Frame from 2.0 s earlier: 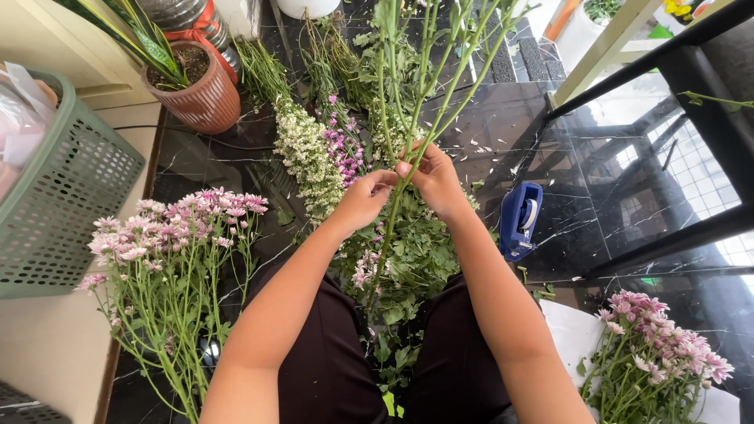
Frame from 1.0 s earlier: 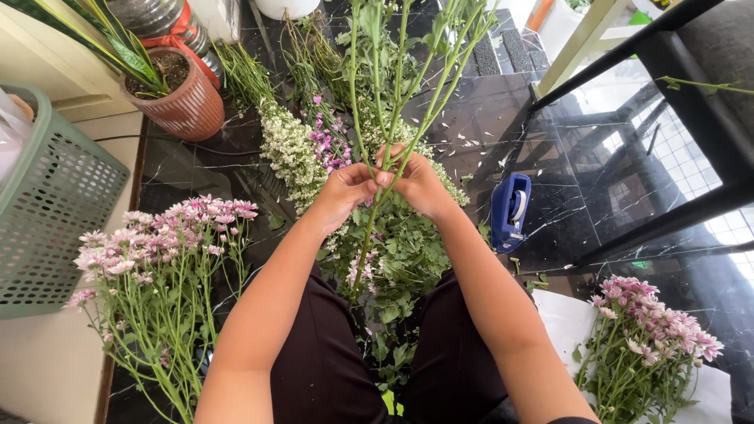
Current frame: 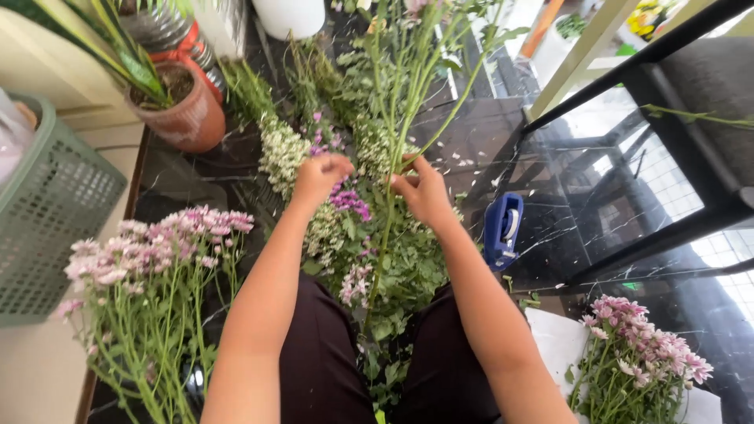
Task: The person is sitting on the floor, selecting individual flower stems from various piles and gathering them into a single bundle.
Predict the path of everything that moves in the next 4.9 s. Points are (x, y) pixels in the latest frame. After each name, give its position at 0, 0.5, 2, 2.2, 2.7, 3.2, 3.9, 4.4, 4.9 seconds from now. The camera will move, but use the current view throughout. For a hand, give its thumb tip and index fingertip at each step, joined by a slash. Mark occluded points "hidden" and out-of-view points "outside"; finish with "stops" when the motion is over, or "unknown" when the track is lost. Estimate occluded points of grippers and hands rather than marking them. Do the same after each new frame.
pink chrysanthemum stem: (409, 100) (446, 105) (501, 99) (501, 104) (511, 99) (501, 94) (439, 104) (484, 95) (500, 111)
left hand: (350, 169)/(352, 168) (392, 194)/(402, 198) (391, 199)/(383, 192) (389, 196)/(382, 192) (411, 189)/(404, 184) (413, 186)/(412, 180) (436, 203)/(431, 204) (434, 192)/(425, 187) (415, 178)/(425, 184)
right hand: (392, 181)/(401, 160) (403, 168)/(410, 141) (397, 169)/(395, 165) (396, 169)/(395, 164) (425, 158)/(423, 154) (424, 158)/(423, 156) (427, 167)/(421, 167) (439, 156)/(436, 155) (447, 155)/(445, 153)

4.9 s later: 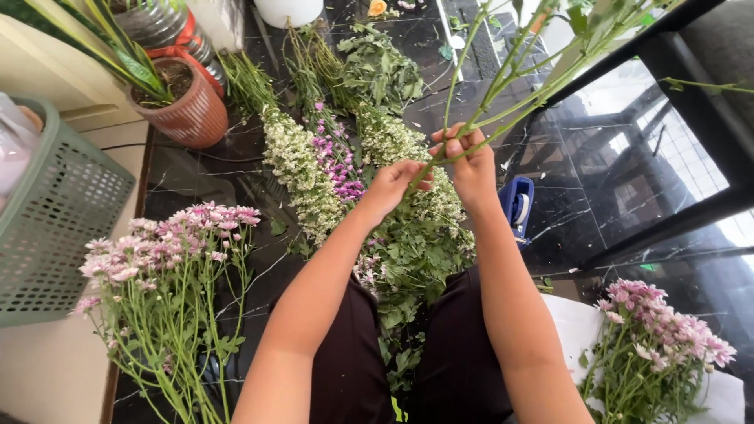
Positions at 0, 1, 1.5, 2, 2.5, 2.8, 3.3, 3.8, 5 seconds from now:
pink chrysanthemum stem: (507, 88) (485, 93) (454, 96) (425, 108) (473, 102) (480, 101) (487, 102) (465, 106) (474, 108)
left hand: (418, 164)/(429, 170) (417, 98)/(390, 69) (356, 108)/(366, 86) (373, 123)/(386, 116) (408, 128)/(415, 138) (414, 132)/(438, 123) (414, 118)/(406, 126) (418, 124)/(438, 105) (361, 95)/(351, 79)
right hand: (450, 138)/(449, 136) (390, 169)/(387, 168) (399, 180)/(394, 179) (383, 196)/(383, 195) (404, 197)/(403, 196) (409, 203)/(410, 202) (420, 187)/(422, 186) (428, 190)/(425, 191) (436, 182)/(431, 182)

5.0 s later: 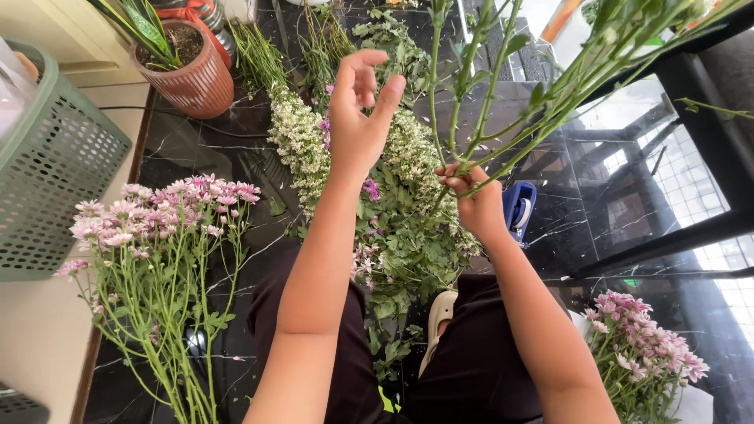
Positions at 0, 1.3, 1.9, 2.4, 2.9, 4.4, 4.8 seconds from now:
pink chrysanthemum stem: (501, 106) (424, 107) (438, 106) (436, 105) (453, 96) (497, 97) (492, 102)
left hand: (399, 79)/(388, 61) (351, 73)/(356, 67) (359, 74)/(374, 66) (350, 72)/(369, 69) (367, 74)/(389, 58) (465, 118)/(468, 91) (445, 95)/(469, 97)
right hand: (453, 178)/(448, 177) (393, 213)/(393, 210) (393, 213)/(393, 212) (394, 214)/(392, 211) (407, 200)/(405, 197) (412, 202)/(408, 200) (406, 211)/(402, 210)

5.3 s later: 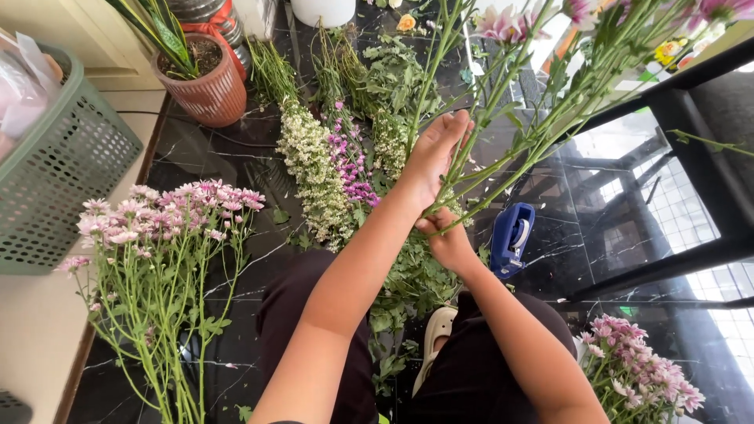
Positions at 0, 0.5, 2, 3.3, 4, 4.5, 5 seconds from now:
pink chrysanthemum stem: (509, 130) (512, 130) (481, 79) (494, 109) (494, 103) (470, 105) (384, 93)
left hand: (461, 116)/(462, 131) (469, 125)/(473, 140) (516, 155)/(523, 112) (517, 168)/(504, 163) (521, 169)/(502, 171) (443, 222)/(455, 229) (406, 150)/(386, 119)
right hand: (420, 222)/(417, 224) (424, 222)/(422, 221) (445, 204)/(444, 199) (495, 240)/(493, 234) (469, 188)/(466, 181) (468, 179)/(463, 173) (387, 195)/(391, 167)

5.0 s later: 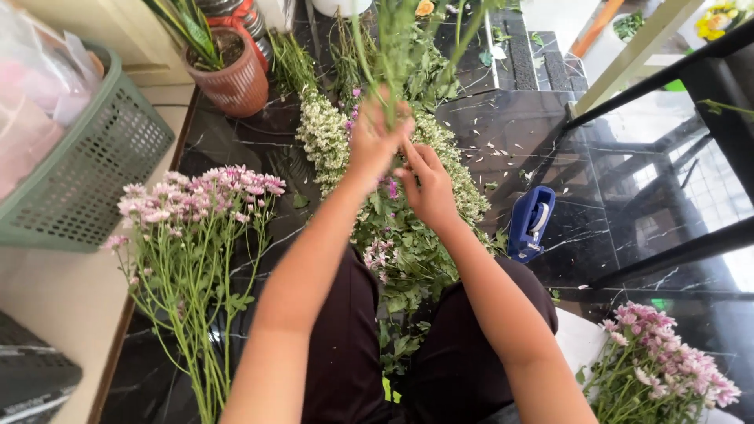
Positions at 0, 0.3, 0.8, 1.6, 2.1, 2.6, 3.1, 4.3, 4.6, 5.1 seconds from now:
pink chrysanthemum stem: (392, 65) (268, 170) (145, 274) (195, 271) hidden hidden hidden hidden hidden hidden
pink chrysanthemum stem: hidden hidden hidden hidden (698, 406) outside outside (217, 61) (233, 59) (235, 65)
left hand: (414, 121)/(395, 92) (229, 128)/(187, 108) (153, 325)/(114, 317) (230, 339)/(198, 337) (261, 249)/(261, 244) unknown
right hand: (397, 167)/(402, 140) (384, 177)/(376, 155) (352, 200)/(344, 189) (655, 324)/(660, 311) outside outside outside (350, 137)/(357, 121) (355, 128)/(354, 122) (373, 123)/(369, 120)

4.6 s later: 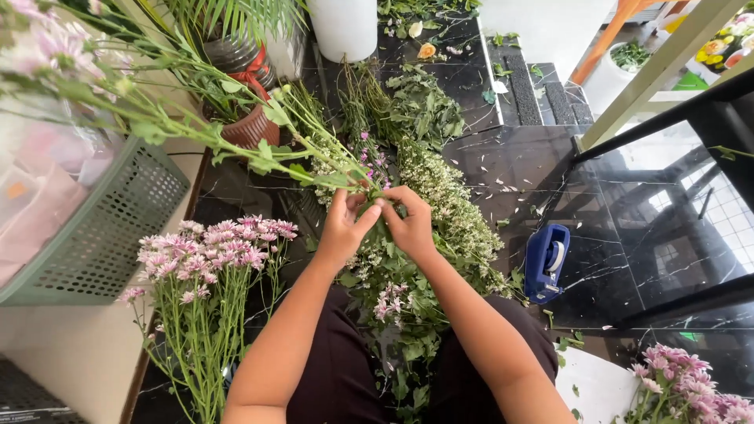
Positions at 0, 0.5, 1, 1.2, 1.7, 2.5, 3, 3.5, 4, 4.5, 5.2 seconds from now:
pink chrysanthemum stem: (253, 141) (255, 146) (245, 164) (255, 173) (267, 183) (291, 142) (312, 129) (316, 127) (312, 121) (322, 123) (314, 131)
left hand: (377, 212)/(357, 179) (380, 211)/(371, 197) (365, 202)/(357, 192) (373, 200)/(350, 214) (381, 205)/(375, 208) (392, 211)/(385, 210) (378, 206)/(374, 205) (381, 203)/(380, 194) (393, 196)/(377, 163) (386, 190)/(381, 168) (380, 195)/(369, 189)
right hand: (377, 200)/(376, 195) (395, 194)/(391, 191) (366, 226)/(373, 196) (381, 216)/(382, 197) (395, 208)/(393, 207) (391, 216)/(394, 222) (388, 217)/(389, 215) (392, 225)/(393, 224) (398, 205)/(401, 203) (394, 211)/(396, 208) (409, 200)/(402, 201)

